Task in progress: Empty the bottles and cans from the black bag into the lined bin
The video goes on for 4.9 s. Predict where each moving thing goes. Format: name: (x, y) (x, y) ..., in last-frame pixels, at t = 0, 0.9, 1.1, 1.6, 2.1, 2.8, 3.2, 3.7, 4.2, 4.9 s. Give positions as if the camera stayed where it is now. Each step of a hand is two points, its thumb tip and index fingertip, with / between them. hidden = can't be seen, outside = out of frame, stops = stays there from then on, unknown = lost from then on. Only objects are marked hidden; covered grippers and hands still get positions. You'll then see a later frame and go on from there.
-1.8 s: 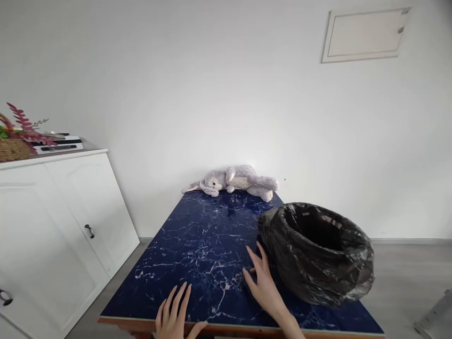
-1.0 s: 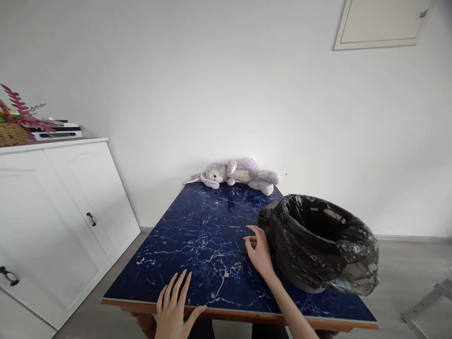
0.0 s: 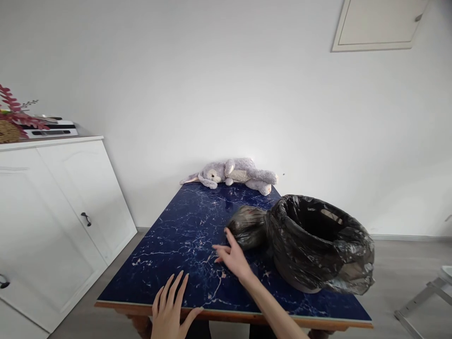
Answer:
black plastic bag: (246, 224) (197, 245) (192, 244) (200, 259) (208, 298) (233, 307) (239, 264) (248, 271) (244, 280) (242, 278)
left hand: (196, 303)/(189, 275) (202, 275)/(194, 252) (202, 262)/(192, 242) (190, 272)/(177, 256) (175, 313)/(174, 285) (209, 304)/(197, 272) (224, 277)/(211, 250) (234, 286)/(220, 260) (217, 258)/(219, 238) (219, 235)/(215, 227)

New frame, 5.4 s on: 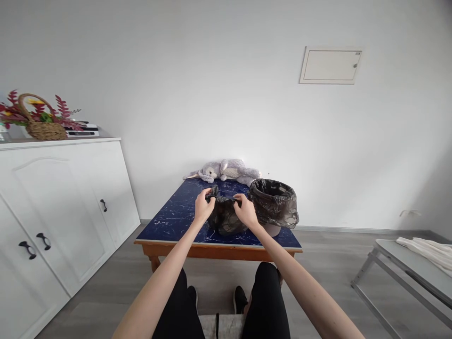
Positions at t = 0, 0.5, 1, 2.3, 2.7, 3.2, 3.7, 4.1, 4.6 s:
black plastic bag: (226, 215) (228, 220) (226, 220) (221, 224) (224, 224) (225, 227) (224, 229) (223, 240) (223, 242)
left hand: (216, 195)/(213, 190) (220, 204)/(218, 198) (215, 213)/(216, 207) (208, 237)/(207, 231) (212, 236)/(214, 231) (221, 234)/(220, 239) (198, 224)/(197, 225) (194, 231)/(192, 228) (212, 256)/(218, 254)
right hand: (232, 201)/(234, 197) (233, 207)/(235, 203) (234, 222)/(237, 217) (227, 238)/(230, 231) (222, 242)/(225, 236) (224, 248)/(221, 240) (245, 260)/(243, 243) (238, 280)/(229, 269) (238, 283)/(232, 266)

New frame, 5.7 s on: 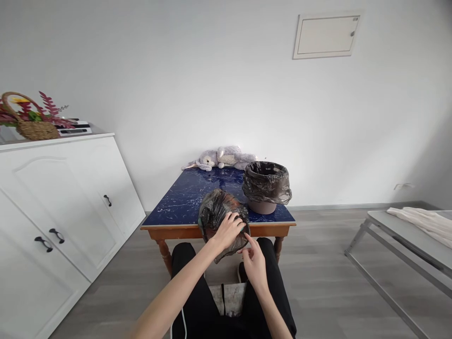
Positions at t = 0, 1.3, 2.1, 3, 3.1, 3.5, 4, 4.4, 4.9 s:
black plastic bag: (220, 218) (222, 225) (220, 219) (222, 221) (222, 221) (222, 218) (221, 209) (220, 209) (226, 211)
left hand: (239, 227)/(247, 228) (156, 181)/(152, 178) (163, 181)/(158, 180) (204, 228)/(208, 221) (211, 240)/(219, 230) (197, 211)/(201, 205) (203, 220)/(207, 214) (198, 211)/(191, 200) (204, 213)/(204, 214)
right hand: (246, 247)/(243, 233) (251, 245)/(252, 231) (248, 231)/(244, 232) (248, 238)/(244, 230) (249, 238)/(245, 230) (251, 233)/(248, 224) (249, 219)/(246, 213) (246, 213)/(243, 209) (236, 213)/(232, 213)

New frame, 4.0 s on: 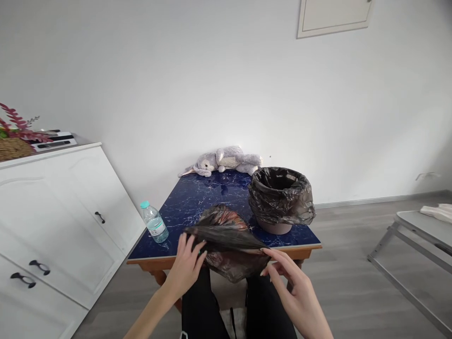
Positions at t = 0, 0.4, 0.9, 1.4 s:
black plastic bag: (226, 242) (224, 243) (233, 244) (241, 243)
left hand: (203, 255)/(208, 245) (196, 243)/(186, 228) (205, 244)/(205, 242) (202, 245)/(204, 252)
right hand: (268, 266)/(262, 251) (264, 256)/(257, 246) (249, 257)/(243, 257) (231, 258)/(227, 256)

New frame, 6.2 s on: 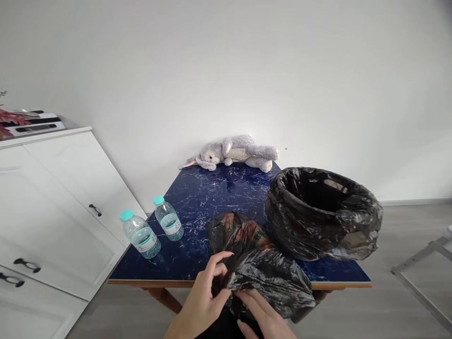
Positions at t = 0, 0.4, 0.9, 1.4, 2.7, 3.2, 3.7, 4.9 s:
black plastic bag: (258, 266) (255, 262) (254, 268) (254, 276) outside (262, 315) outside outside
left hand: (225, 286)/(230, 254) (229, 286)/(230, 262) (228, 299)/(230, 276) (232, 310)/(235, 282) outside/(243, 322) outside/(243, 326) (240, 334)/(235, 308) outside

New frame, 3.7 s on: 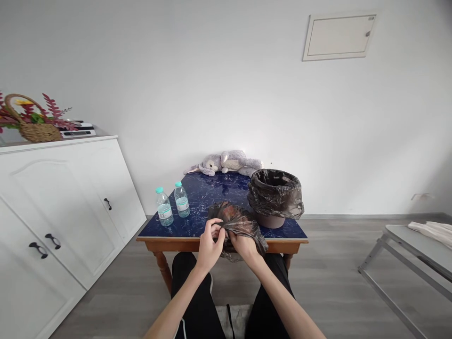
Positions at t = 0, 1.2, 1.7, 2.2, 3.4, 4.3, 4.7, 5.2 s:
black plastic bag: (235, 226) (235, 232) (235, 232) (235, 232) (234, 234) (237, 236) (231, 240) (222, 271)
orange soda can: hidden (244, 253) (189, 232) hidden (172, 215) stops
left hand: (224, 228)/(222, 223) (231, 261)/(248, 245) (199, 237)/(185, 222) unknown

